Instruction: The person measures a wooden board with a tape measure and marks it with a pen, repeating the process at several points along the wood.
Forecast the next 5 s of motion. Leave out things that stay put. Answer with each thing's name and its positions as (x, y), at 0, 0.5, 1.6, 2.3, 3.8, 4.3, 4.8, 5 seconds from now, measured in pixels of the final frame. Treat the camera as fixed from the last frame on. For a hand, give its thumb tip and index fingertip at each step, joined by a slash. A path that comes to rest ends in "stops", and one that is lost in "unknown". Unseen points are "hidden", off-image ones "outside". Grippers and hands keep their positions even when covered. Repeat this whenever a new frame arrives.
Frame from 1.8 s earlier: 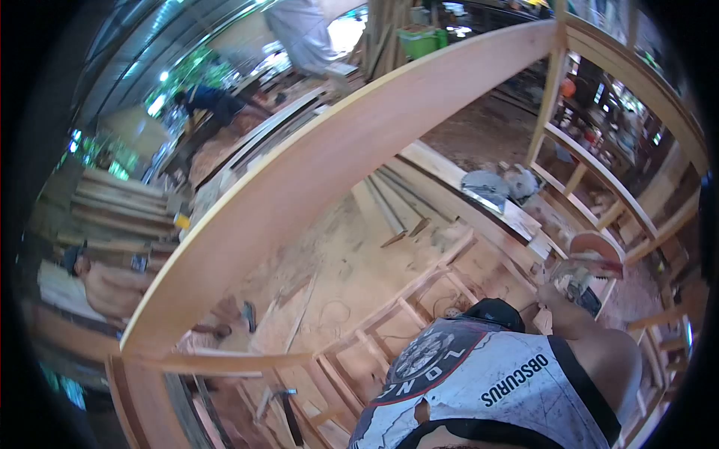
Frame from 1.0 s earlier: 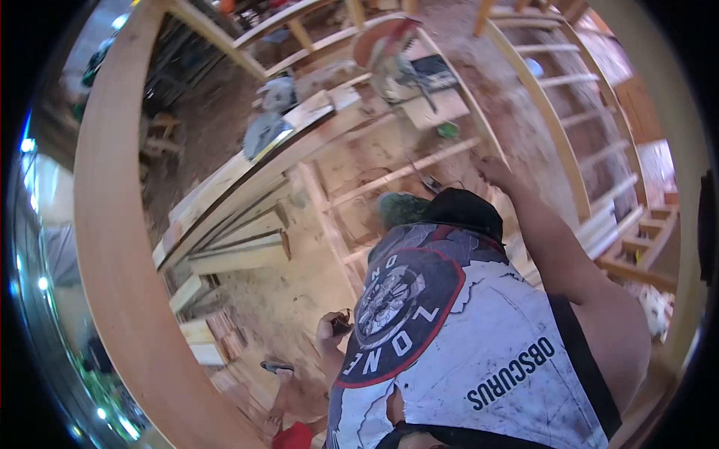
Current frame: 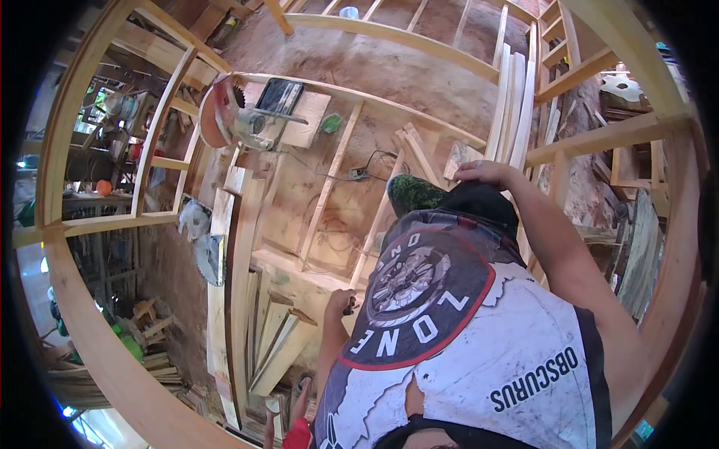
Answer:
yellow tape measure: (351, 305) (369, 239) (324, 232) hidden (433, 97) outside outside outside
ballpoint pen: hidden hidden hidden hidden (449, 92) (661, 170) (658, 112) (654, 87)
left hand: (355, 289)/(352, 294) (383, 240)/(376, 243) (343, 230)/(329, 234) (292, 178)/(287, 175) (441, 109)/(438, 99) (304, 16)/(294, 16) outside outside
right hand: (456, 172)/(455, 176) (472, 190)/(476, 192) (472, 182)/(468, 191) (445, 168)/(445, 173) (434, 101)/(437, 98) (653, 140)/(650, 138) (637, 77)/(630, 71) (652, 67)/(646, 58)

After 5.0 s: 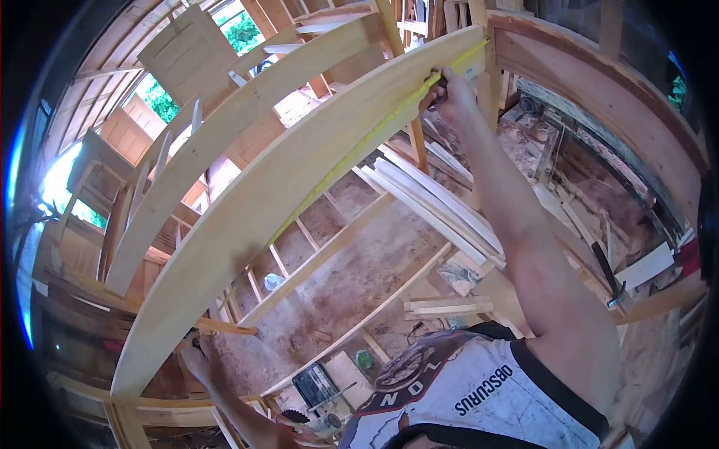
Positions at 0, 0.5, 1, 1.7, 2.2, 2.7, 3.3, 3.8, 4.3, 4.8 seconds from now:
yellow tape measure: (193, 340) (180, 322) (167, 301) (165, 304) (164, 303) (166, 300) (172, 289) (173, 289) (161, 313) (156, 313)
ballpoint pen: (466, 75) (461, 56) (463, 55) (464, 54) (464, 54) (455, 82) (438, 133) (296, 142) (300, 137) (303, 136)
left hand: (203, 335)/(200, 334) (186, 312)/(181, 311) (172, 295)/(166, 298) (172, 295)/(169, 300) (171, 295)/(171, 305) (172, 293)/(172, 297) (170, 287)/(165, 285) (172, 285)/(166, 281) (163, 302)/(157, 306) (156, 311)/(156, 319)
right hand: (445, 64)/(436, 66) (436, 52)/(436, 62) (437, 48)/(437, 55) (433, 49)/(434, 54) (436, 50)/(436, 56) (451, 53)/(437, 59) (405, 108)/(389, 103) (275, 162)/(268, 136) (277, 159)/(277, 135) (280, 155)/(279, 131)

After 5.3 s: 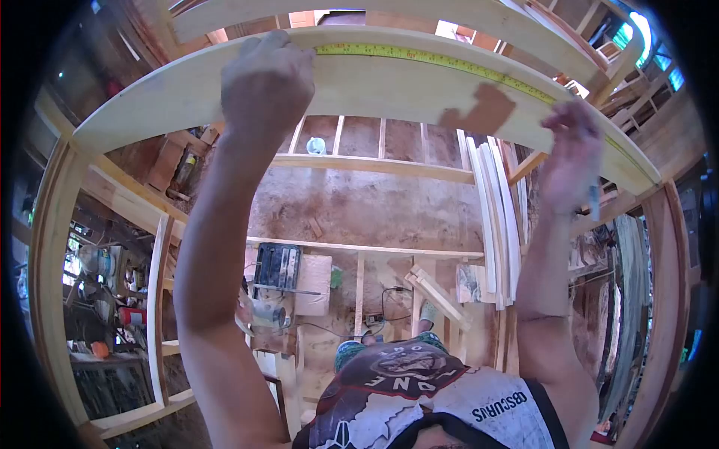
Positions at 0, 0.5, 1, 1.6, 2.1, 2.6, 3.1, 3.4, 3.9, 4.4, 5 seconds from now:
yellow tape measure: (312, 51) (317, 50) (324, 47) (311, 119) (282, 227) (321, 290) (311, 295) (312, 284) (388, 158) (393, 106) (314, 67)
ballpoint pen: (592, 191) (450, 104) (450, 125) hidden hidden (535, 277) (513, 295) (554, 267) (628, 195) (636, 175) (638, 177)
left hand: (314, 47)/(293, 59) (316, 48)/(298, 58) (306, 59)/(295, 63) (323, 120)/(303, 119) (293, 230)/(276, 228) (324, 291)/(308, 287) (322, 298)/(311, 295) (313, 283)/(300, 284) (301, 150)/(290, 156) (350, 104)/(335, 111) (342, 66)/(332, 63)
right hand: (593, 137)/(574, 99) (410, 74)/(406, 63) (406, 82)/(405, 71) (569, 198)/(566, 196) (551, 251)/(551, 252) (537, 268)/(528, 271) (511, 272)/(506, 277) (537, 244)/(535, 245) (635, 172)/(630, 168) (640, 165)/(636, 165) (639, 162)/(635, 154)

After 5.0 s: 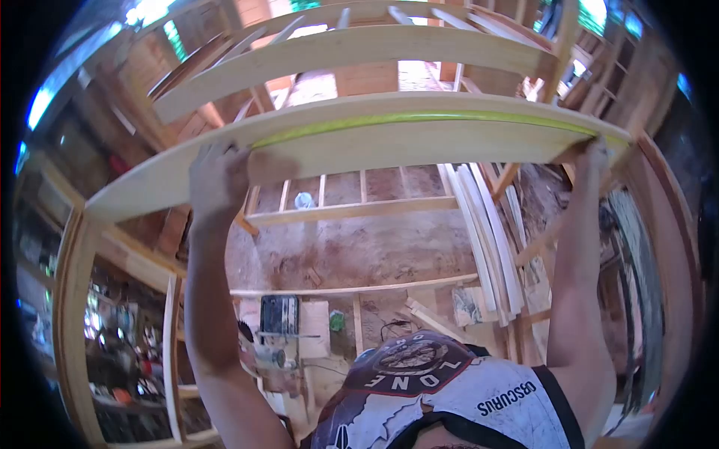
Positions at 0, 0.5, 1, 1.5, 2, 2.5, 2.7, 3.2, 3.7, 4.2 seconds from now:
yellow tape measure: (242, 149) (242, 145) (238, 148) (243, 146) (251, 137) (258, 131) (260, 129) (265, 126) (288, 193) (310, 339)
ballpoint pen: (601, 146) (603, 147) (601, 146) (603, 160) (605, 181) (397, 160) (337, 167) (315, 165) (372, 232) (479, 242)
left hand: (244, 151)/(241, 150) (247, 146)/(240, 150) (246, 145)/(236, 156) (246, 149)/(243, 148) (250, 136)/(244, 140) (253, 134)/(252, 135) (256, 139)/(254, 137) (257, 139)/(257, 144) (286, 187)/(275, 187) (313, 335)/(302, 344)
right hand: (601, 130)/(595, 124) (599, 129)/(601, 132) (598, 125)/(602, 131) (595, 128)/(593, 124) (611, 144)/(604, 128) (359, 131)/(367, 124) (299, 147)/(304, 140) (285, 140)/(291, 142) (346, 232)/(339, 222) (454, 238)/(450, 238)

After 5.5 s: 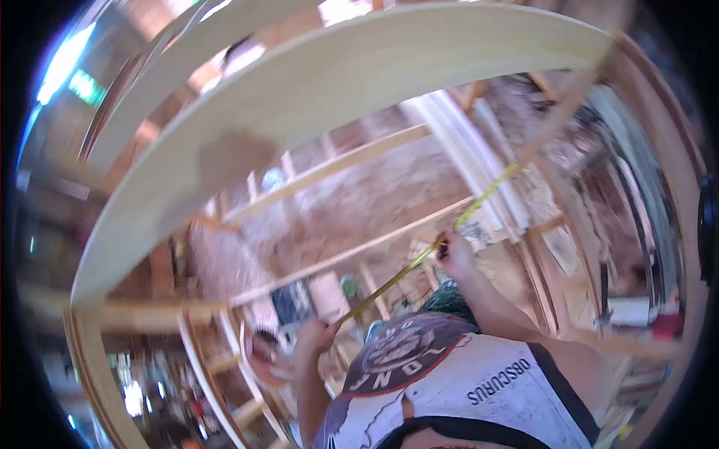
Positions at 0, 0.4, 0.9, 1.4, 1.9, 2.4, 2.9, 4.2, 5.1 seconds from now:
yellow tape measure: (331, 326) (217, 337) (136, 289) (121, 256) (114, 213) (121, 228) (118, 240) (119, 227) (190, 133)
ballpoint pen: hidden (602, 99) (587, 55) (586, 46) (584, 44) (582, 41) (580, 40) (578, 29) (574, 28)
left hand: (338, 321)/(326, 327) (203, 307)/(202, 305) (137, 256)/(132, 252) (130, 228)/(126, 225) (118, 207)/(111, 206) (131, 206)/(128, 208) (128, 218)/(126, 217) (131, 207)/(128, 208) (175, 149)/(162, 161)
right hand: (452, 221)/(447, 225) (571, 71)/(567, 72) (564, 32)/(560, 35) (561, 24)/(559, 32) (545, 35)/(539, 41) (557, 25)/(553, 30) (558, 21)/(555, 24) (553, 18)/(556, 25) (545, 18)/(554, 26)

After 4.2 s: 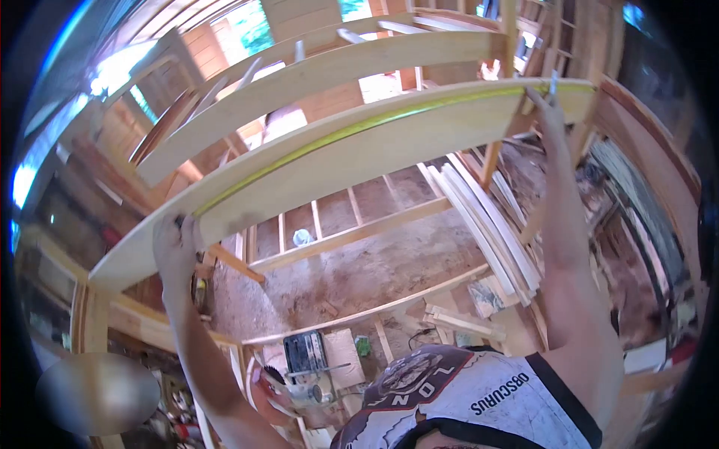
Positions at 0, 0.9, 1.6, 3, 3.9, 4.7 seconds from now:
yellow tape measure: (182, 221) (244, 174) (238, 170) (245, 178) (255, 172) (255, 175)
ballpoint pen: (553, 88) (550, 88) (551, 84) (340, 172) (311, 202) (311, 203)
left hand: (187, 215)/(183, 216) (236, 181)/(223, 187) (238, 185)/(239, 179) (245, 187)/(240, 188) (245, 189)/(240, 190) (247, 198)/(241, 199)
right hand: (530, 83)/(536, 89) (524, 86)/(534, 91) (527, 88)/(528, 88) (307, 175)/(297, 166) (274, 182)/(285, 184) (274, 182)/(287, 185)

